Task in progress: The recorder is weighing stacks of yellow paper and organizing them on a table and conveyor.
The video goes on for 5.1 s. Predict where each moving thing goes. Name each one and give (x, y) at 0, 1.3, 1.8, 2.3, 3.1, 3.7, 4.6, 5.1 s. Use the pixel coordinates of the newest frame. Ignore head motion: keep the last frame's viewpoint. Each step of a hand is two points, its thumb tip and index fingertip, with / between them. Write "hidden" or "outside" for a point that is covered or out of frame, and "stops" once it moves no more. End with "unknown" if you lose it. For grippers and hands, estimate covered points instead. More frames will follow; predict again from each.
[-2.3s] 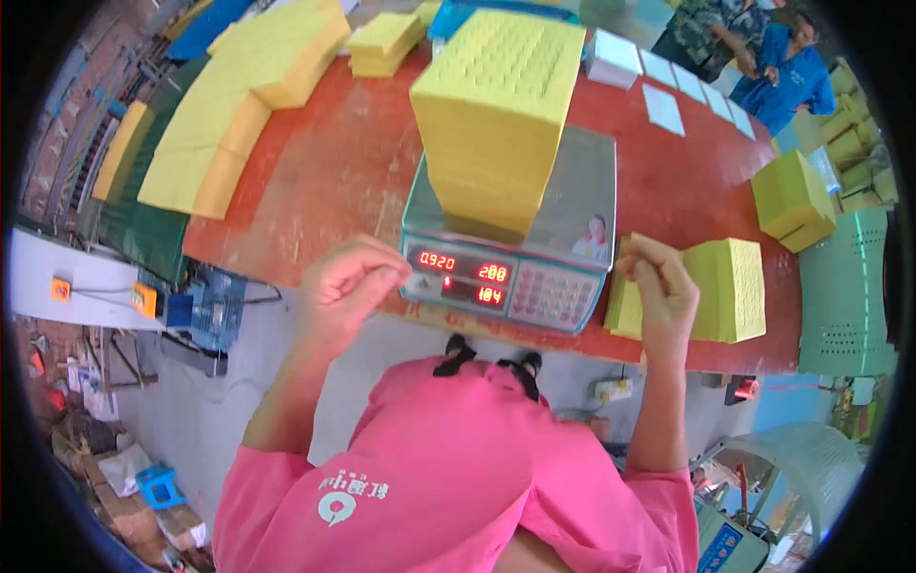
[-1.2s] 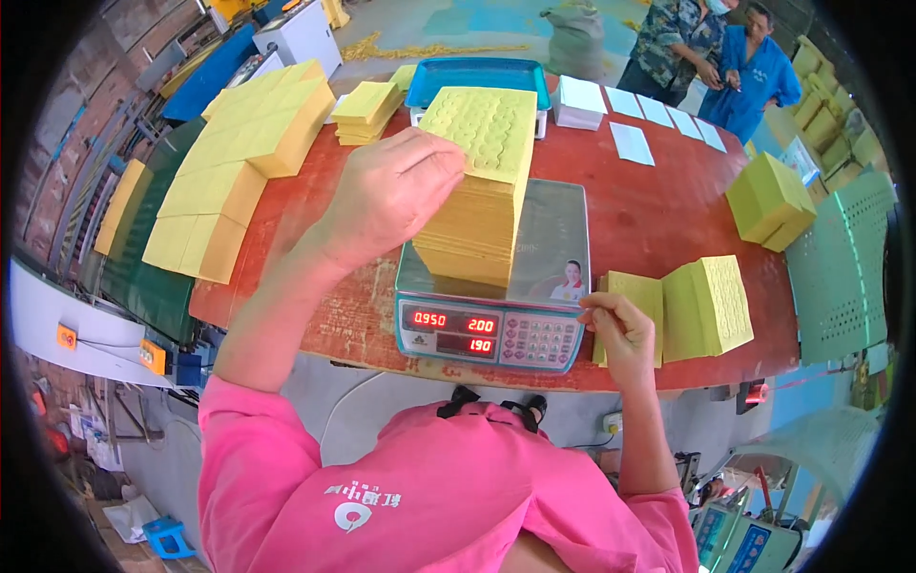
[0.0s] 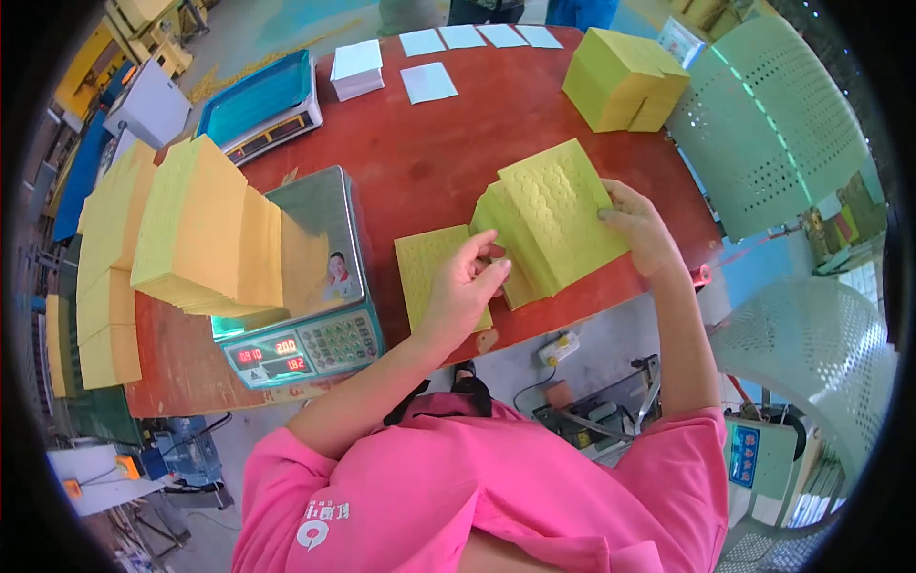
thin sheaf of yellow paper: hidden hidden hidden (155, 223) (152, 222) (148, 218) (225, 314) (462, 217)
left hand: (506, 265)/(497, 235) (507, 324)/(503, 289) (299, 395)/(303, 392) (166, 272)/(160, 249) (163, 262)/(161, 250) (153, 262)/(149, 253) (268, 392)/(263, 384) (394, 291)/(408, 289)
right hand: (603, 218)/(587, 187) (611, 206)/(600, 184) (514, 221)/(506, 199) (395, 293)/(380, 271) (399, 302)/(387, 284) (375, 316)/(368, 298) (282, 315)/(276, 277) (517, 250)/(529, 196)

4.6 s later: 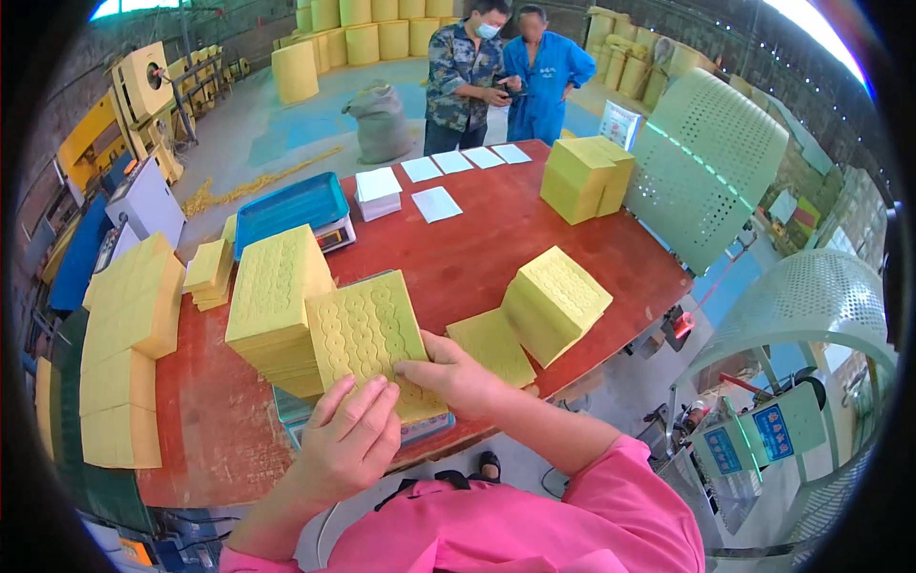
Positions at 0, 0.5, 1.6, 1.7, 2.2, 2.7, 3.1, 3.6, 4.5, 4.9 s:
thin sheaf of yellow paper: (372, 348) (522, 279) (569, 284) (563, 286) (564, 285) (564, 285) hidden hidden hidden hidden
thick bundle of yellow paper: hidden hidden hidden hidden hidden hidden (560, 295) (562, 285) (580, 262) (594, 284)
left hand: (385, 431)/(393, 413) (467, 351)/(474, 351) (567, 343)/(559, 312) (566, 343)/(557, 313) (582, 363)/(575, 355) (552, 347)/(549, 325) (549, 346)/(547, 325) (570, 301)/(560, 310) (559, 301)/(563, 280) (558, 299)/(561, 264)
right hand: (399, 362)/(380, 341) (551, 303)/(550, 268) (586, 286)/(570, 260) (584, 284)/(570, 259) (606, 268)/(598, 253) (588, 282)/(581, 274) (584, 285)/(576, 281) (585, 286)/(575, 279) (628, 300)/(607, 259) (643, 277)/(653, 222)

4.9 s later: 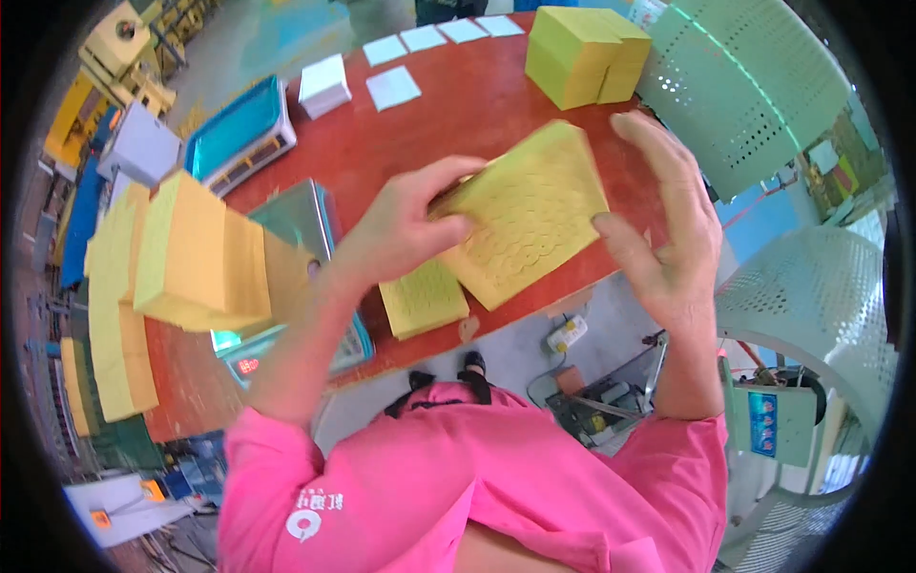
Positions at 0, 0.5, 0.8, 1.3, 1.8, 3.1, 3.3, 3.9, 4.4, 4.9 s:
medium stack of yellow paper: (463, 222) (463, 222) (463, 222) (463, 222) (463, 222) (463, 222) (463, 222) (504, 213) (523, 209) (551, 195)
thick bundle of yellow paper: (522, 215) (560, 185) (524, 198) (518, 206) (515, 206) (519, 199) (519, 199) hidden hidden hidden
left hand: (467, 231)/(486, 175) (419, 157)/(414, 139) (491, 259)/(469, 229) (498, 264)/(470, 224) (499, 272)/(477, 235) (344, 401)/(354, 402) (378, 371)/(391, 364) (468, 207)/(463, 208) (518, 203)/(522, 205) (502, 268)/(508, 267)
right hand: (606, 218)/(632, 125) (586, 170)/(577, 167) (558, 178)/(547, 180) (545, 186)/(539, 184) (543, 189)/(539, 183) (456, 296)/(444, 283) (554, 271)/(545, 252) (574, 205)/(542, 197) (579, 228)/(562, 211) (657, 204)/(643, 176)

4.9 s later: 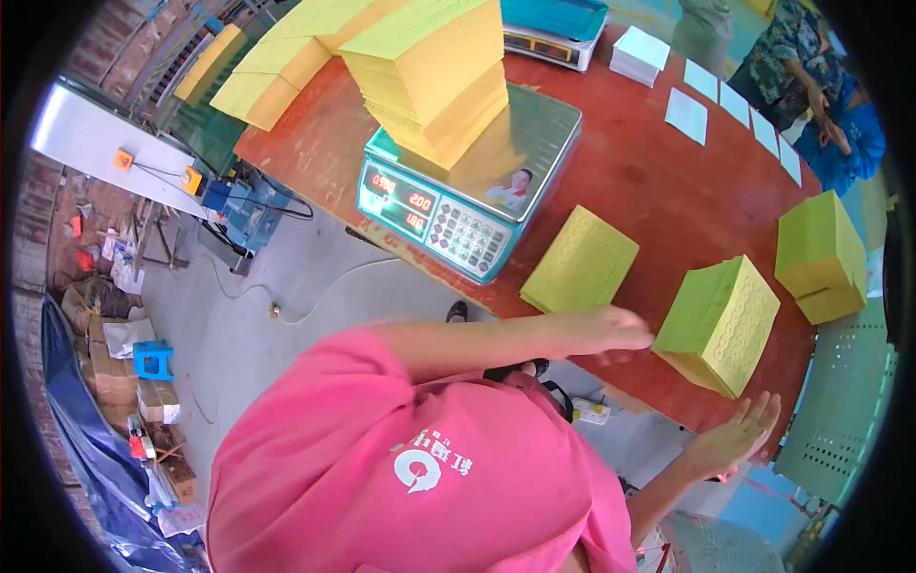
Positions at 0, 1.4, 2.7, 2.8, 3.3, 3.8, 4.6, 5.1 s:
tall stack of yellow paper: (432, 79) (450, 83) (450, 109) (449, 105) (474, 122) (787, 140) (765, 191) (797, 217)
left hand: (646, 342)/(644, 343) (409, 24)/(439, 43) (412, 46)/(439, 69) (412, 45)/(439, 70) (421, 51)/(457, 70) (735, 50)/(760, 86) (779, 163)/(766, 180) (812, 196)/(789, 207)
right hand: (763, 427)/(776, 397) (521, 74)/(506, 74) (493, 188)/(505, 180) (465, 210)/(469, 203) (492, 207)/(479, 212) (822, 221)/(802, 205) (773, 252)/(762, 243) (754, 294)/(761, 282)

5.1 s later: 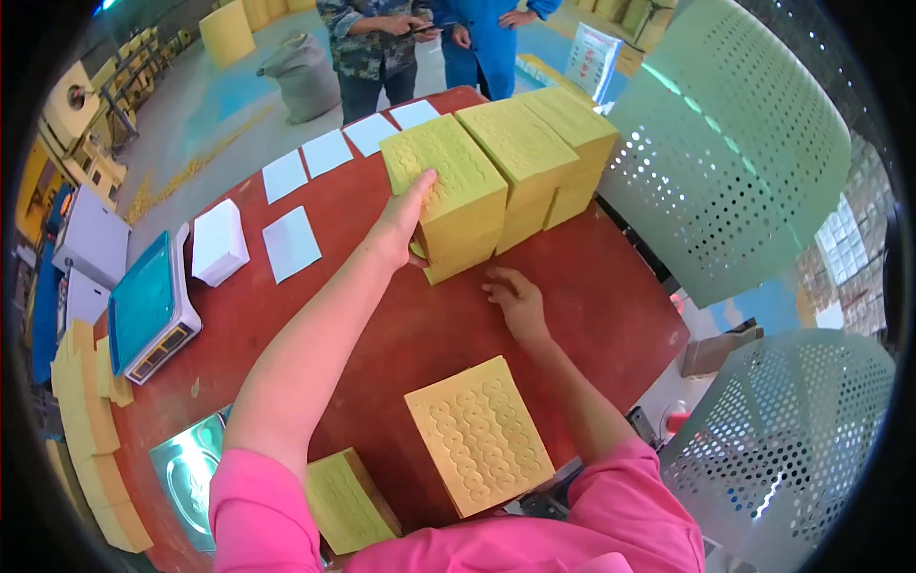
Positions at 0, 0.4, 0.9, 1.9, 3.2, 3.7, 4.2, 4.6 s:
block of yellow paper: hidden hidden hidden hidden (88, 446) (88, 446) (107, 413) (112, 433)
left hand: (433, 169)/(435, 193) (433, 180)/(413, 193) (204, 471)/(227, 440) outside outside (102, 464)/(99, 458) (93, 393)/(90, 388) (100, 414)/(97, 404)
right hand: (495, 291)/(490, 272) (487, 298)/(483, 290) (553, 373)/(540, 367) outside outside (214, 564)/(202, 557) stops

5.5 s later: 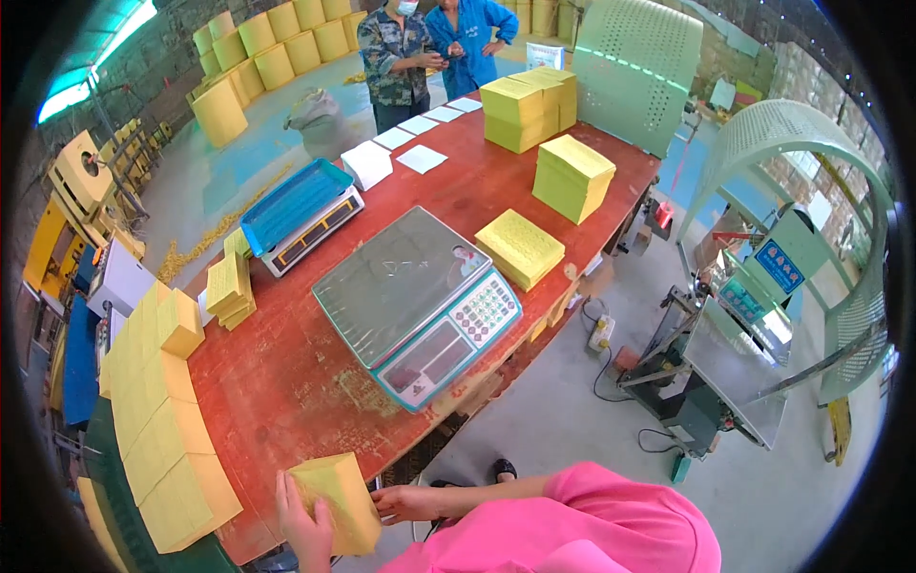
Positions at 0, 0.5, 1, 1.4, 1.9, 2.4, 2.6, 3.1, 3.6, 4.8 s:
block of yellow paper: (336, 504) (309, 494) (347, 315) (388, 246) (389, 260) stops
left hand: (315, 506)/(286, 479) (274, 500)/(269, 482) (334, 328)/(325, 308) (369, 275)/(383, 263) (371, 380)/(396, 363) (387, 425)/(403, 415) (388, 442)/(404, 432) (326, 495)/(339, 485) (204, 539)/(210, 536) (201, 539)/(203, 524)
right hand: (375, 507)/(360, 508) (353, 500)/(337, 489) (395, 323)/(381, 284) (403, 215)/(393, 205) (401, 246)/(381, 232) (404, 235)/(382, 217) (395, 266)/(368, 251) (359, 459)/(348, 461) (324, 476)/(314, 474) (327, 480)/(317, 480)

